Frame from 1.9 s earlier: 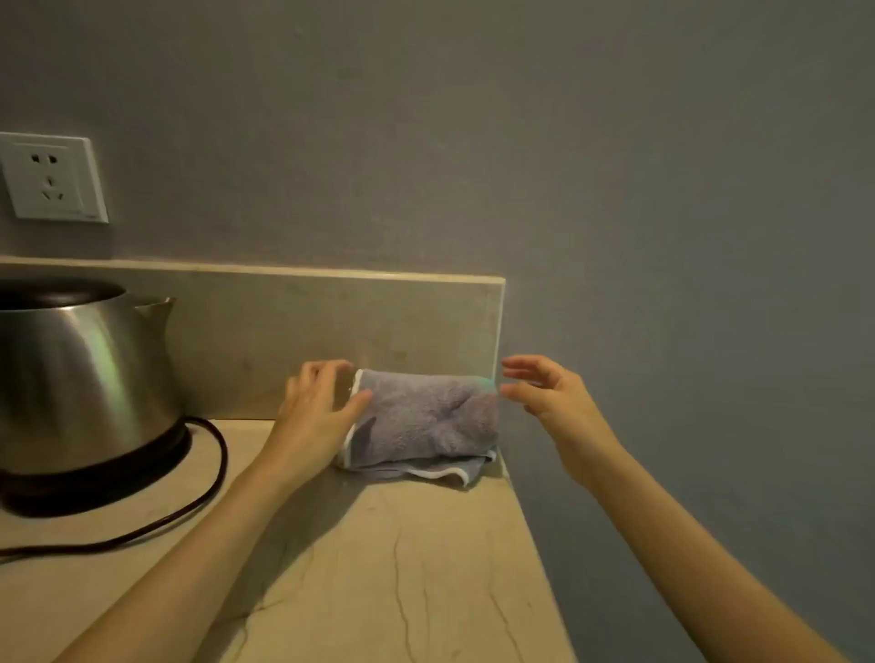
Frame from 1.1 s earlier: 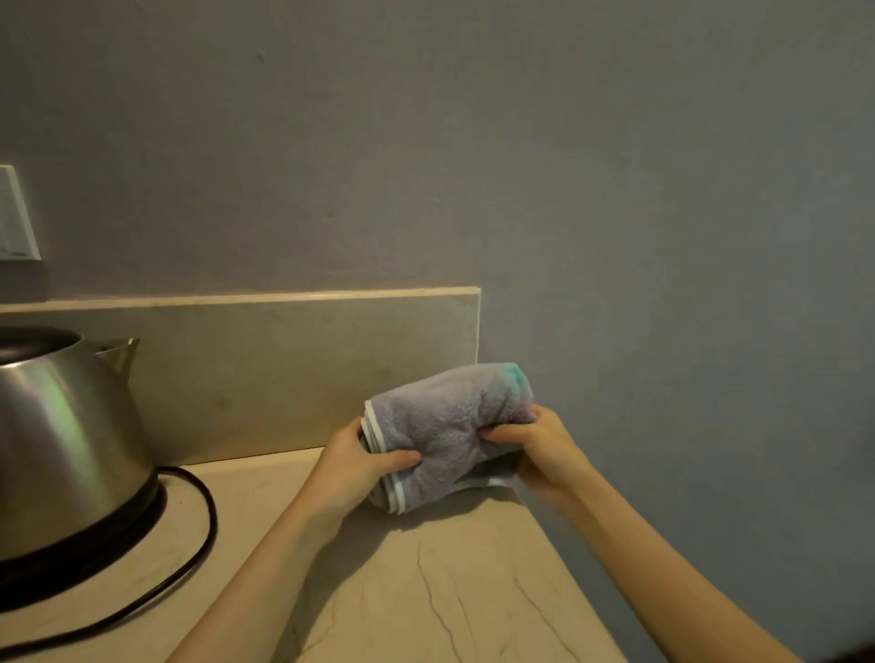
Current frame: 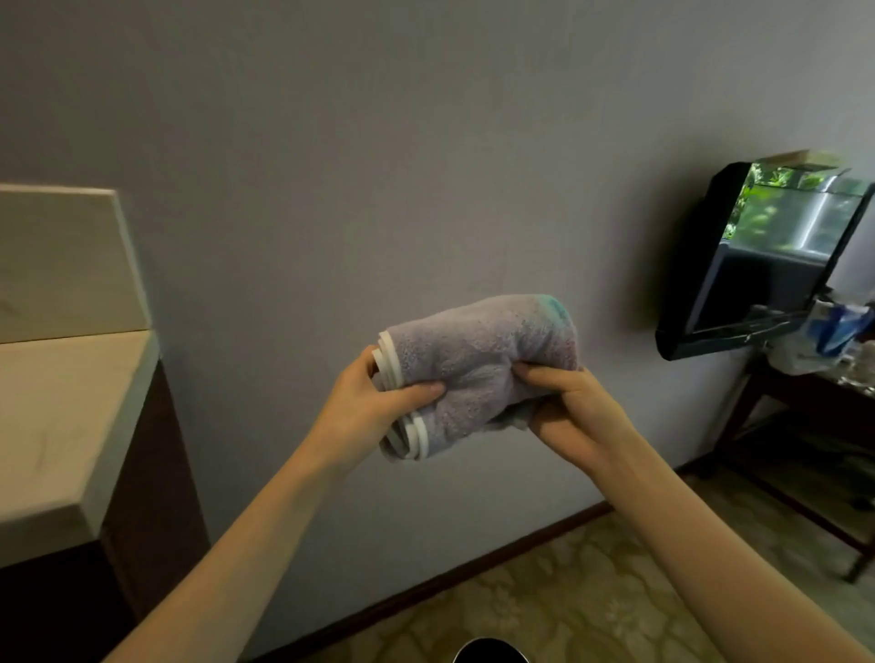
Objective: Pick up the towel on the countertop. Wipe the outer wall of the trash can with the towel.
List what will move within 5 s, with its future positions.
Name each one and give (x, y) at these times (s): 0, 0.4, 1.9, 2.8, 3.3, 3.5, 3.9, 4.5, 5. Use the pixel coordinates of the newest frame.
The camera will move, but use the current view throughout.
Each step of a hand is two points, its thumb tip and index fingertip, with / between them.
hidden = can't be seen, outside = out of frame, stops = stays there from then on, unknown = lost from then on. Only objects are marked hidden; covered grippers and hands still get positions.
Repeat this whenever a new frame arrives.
gray-purple towel: (476, 369) (520, 415) (535, 623) (552, 637) outside outside (543, 662) (526, 657) outside
black trash can with chrome rim: (489, 653) (489, 653) (489, 653) (489, 653) (489, 653) outside outside outside outside
left hand: (443, 388)/(426, 347) (497, 419)/(489, 397) (520, 633)/(504, 617) outside outside outside outside (472, 619)/(466, 614) (468, 619)/(474, 617)
right hand: (508, 376)/(498, 348) (544, 398)/(524, 395) (539, 615)/(531, 605) (557, 628)/(552, 621) outside/(556, 662) outside (537, 654)/(542, 642) (525, 659)/(522, 640) outside/(517, 658)

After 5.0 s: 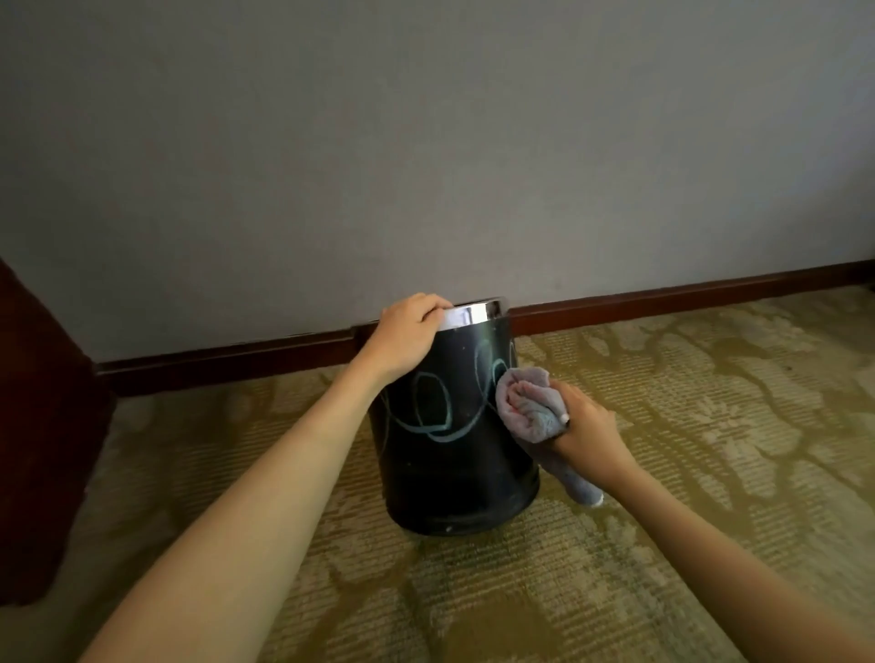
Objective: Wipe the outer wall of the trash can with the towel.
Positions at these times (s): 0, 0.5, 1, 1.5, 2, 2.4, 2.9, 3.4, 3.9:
gray-purple towel: (539, 417) (527, 407) (560, 392) (549, 373) (563, 429) (558, 403) (570, 421) (587, 416) (576, 358)
black trash can with chrome rim: (448, 416) (449, 416) (451, 420) (454, 421) (452, 417) (455, 422) (459, 422) (476, 414) (481, 414)
left hand: (438, 306)/(454, 313) (426, 315)/(444, 306) (447, 320)/(463, 312) (452, 324)/(466, 317) (451, 322)/(470, 317) (459, 322)/(464, 318) (396, 343)/(418, 347) (435, 335)/(448, 343) (442, 335)/(456, 337)
right hand: (527, 431)/(534, 400) (517, 417)/(519, 367) (531, 425)/(506, 376) (527, 390)/(505, 345) (531, 467)/(505, 423) (526, 444)/(508, 396) (538, 457)/(518, 409) (554, 452)/(536, 408) (534, 387)/(521, 349)

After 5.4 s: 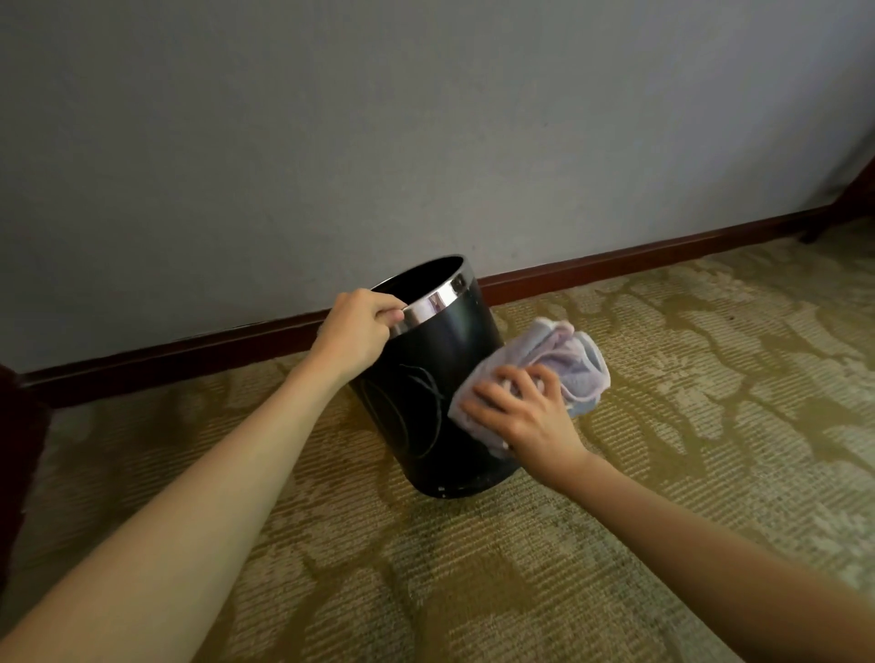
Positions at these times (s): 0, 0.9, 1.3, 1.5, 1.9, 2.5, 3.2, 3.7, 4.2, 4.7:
gray-purple towel: (530, 380) (555, 408) (562, 417) (549, 422) (533, 336) (515, 351) (511, 360) (539, 452) (521, 377) (533, 424)
black trash can with chrome rim: (433, 379) (442, 379) (438, 391) (418, 406) (427, 406) (419, 401) (420, 398) (407, 393) (419, 394) (406, 377)
left hand: (396, 309)/(412, 318) (375, 333)/(386, 347) (403, 326)/(395, 343) (405, 324)/(392, 340) (428, 322)/(424, 344) (409, 311)/(412, 329) (413, 306)/(410, 325) (391, 298)/(399, 312) (414, 302)/(414, 317) (341, 288)/(351, 280)
right hand: (491, 422)/(469, 398) (520, 452)/(493, 422) (527, 444)/(506, 414) (521, 445)/(493, 422) (534, 338)/(510, 300) (508, 358)/(482, 320) (500, 371)/(473, 330) (504, 495)/(480, 468) (492, 412)/(470, 372) (492, 456)/(476, 426)

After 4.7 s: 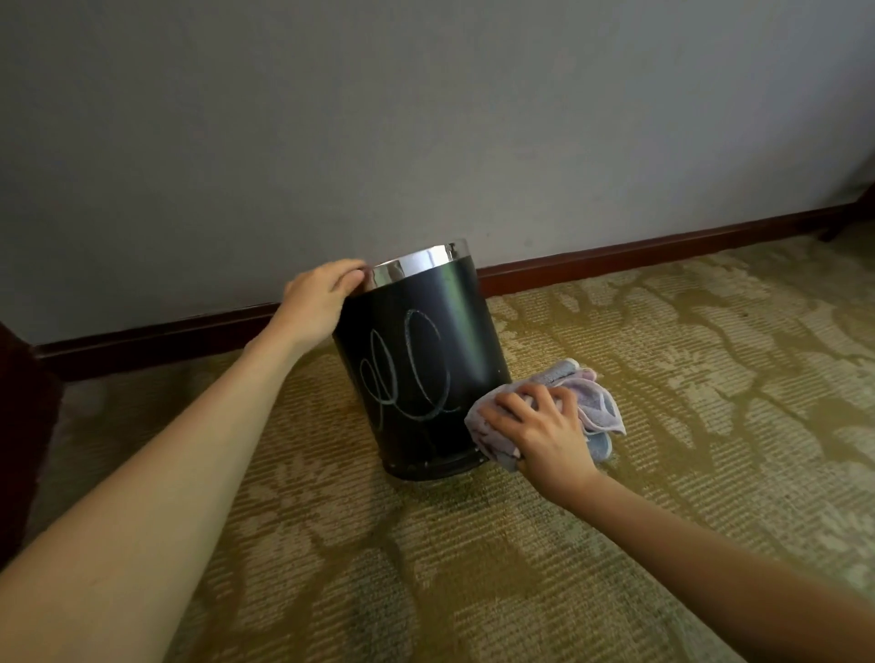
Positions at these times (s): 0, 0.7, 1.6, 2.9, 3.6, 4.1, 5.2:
gray-purple towel: (547, 413) (535, 316) (550, 357) (549, 343) (551, 351) (562, 431) (554, 424)
black trash can with chrome rim: (421, 361) (448, 376) (454, 367) (457, 363) (462, 364) (459, 362) (458, 358)
left hand: (358, 268)/(368, 262) (386, 295)/(402, 291) (404, 292)/(417, 284) (419, 295)/(436, 293) (440, 298)/(455, 295) (433, 296)/(444, 290) (442, 293)/(454, 288)
right hand: (504, 443)/(489, 412) (525, 322)/(501, 279) (524, 387)/(502, 343) (516, 369)/(494, 321) (524, 381)/(502, 329) (516, 461)/(496, 436) (505, 456)/(484, 437)

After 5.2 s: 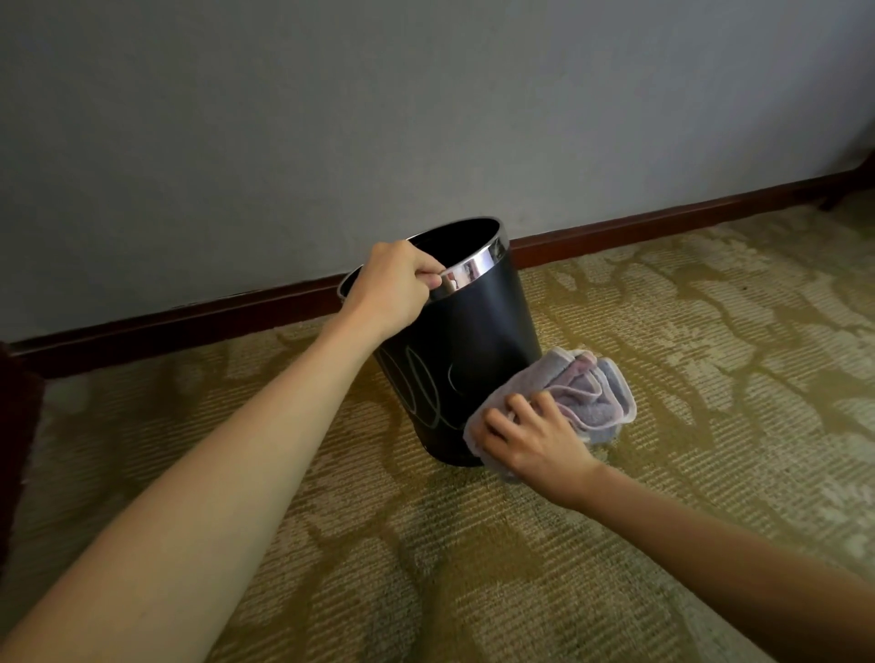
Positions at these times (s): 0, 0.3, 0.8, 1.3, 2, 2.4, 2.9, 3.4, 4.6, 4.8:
gray-purple towel: (552, 407) (535, 310) (556, 377) (570, 386) (555, 335) (550, 416) (537, 323) (551, 405) (553, 404) (562, 428)
black trash can with chrome rim: (451, 343) (453, 347) (448, 336) (458, 342) (443, 368) (438, 364) (444, 364) stops
left hand: (432, 275)/(445, 269) (432, 283)/(447, 275) (409, 274)/(416, 258) (362, 308)/(389, 314) (414, 289)/(424, 310) (422, 273)/(436, 288) (436, 277)/(448, 280) (432, 273)/(445, 273) (432, 266)/(442, 275) (441, 269)/(450, 275)
right hand: (502, 442)/(481, 423) (520, 331)/(498, 278) (527, 408)/(507, 371) (544, 423)/(518, 384) (546, 343)/(528, 305) (526, 453)/(500, 415) (534, 332)/(511, 290) (534, 423)/(504, 386) (522, 440)/(494, 404) (527, 463)/(503, 434)

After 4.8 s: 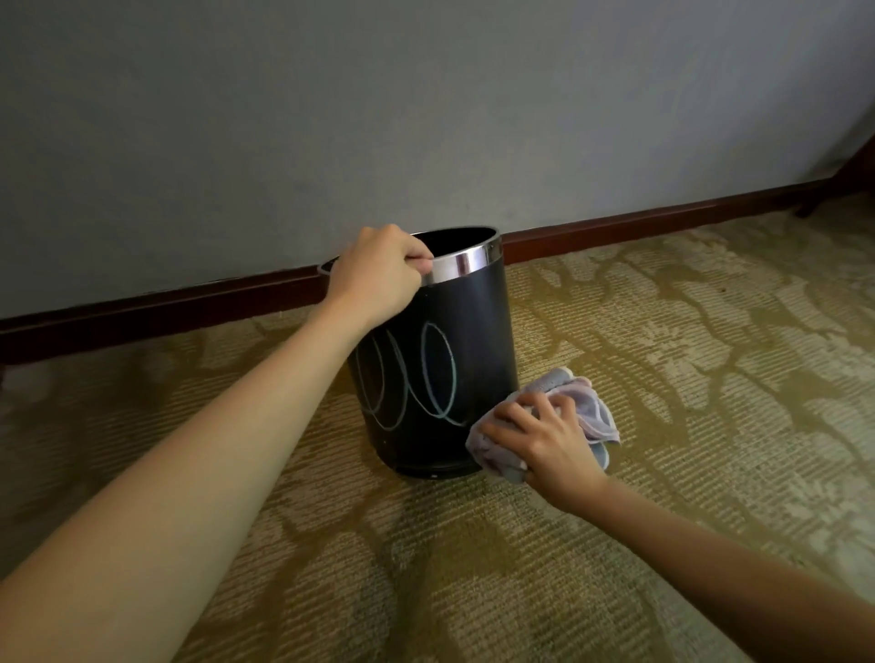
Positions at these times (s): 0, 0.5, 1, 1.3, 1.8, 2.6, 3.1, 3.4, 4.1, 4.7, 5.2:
gray-purple towel: (543, 424) (519, 353) (545, 428) (541, 420) (525, 332) (532, 360) (515, 306) (531, 369) (501, 324) (563, 417) (507, 301)
black trash can with chrome rim: (429, 353) (424, 352) (433, 359) (432, 356) (434, 345) (439, 341) (441, 338) (429, 331) (420, 329) (427, 351) (424, 360)
left hand: (424, 260)/(434, 266) (423, 253)/(431, 259) (401, 290)/(416, 273) (368, 288)/(386, 285) (378, 275)/(388, 267) (399, 271)/(405, 270) (394, 273)/(398, 274) (375, 268)/(384, 270) (369, 279)/(377, 281) (408, 265)/(404, 283) (430, 263)/(429, 279)
right hand: (507, 458)/(484, 429) (494, 380)/(473, 342) (510, 462)/(486, 433) (513, 457)/(486, 421) (504, 360)/(484, 318) (506, 391)/(484, 355) (493, 320)/(473, 279) (493, 402)/(476, 369) (458, 350)/(446, 324) (527, 446)/(505, 413) (501, 309)/(474, 262)

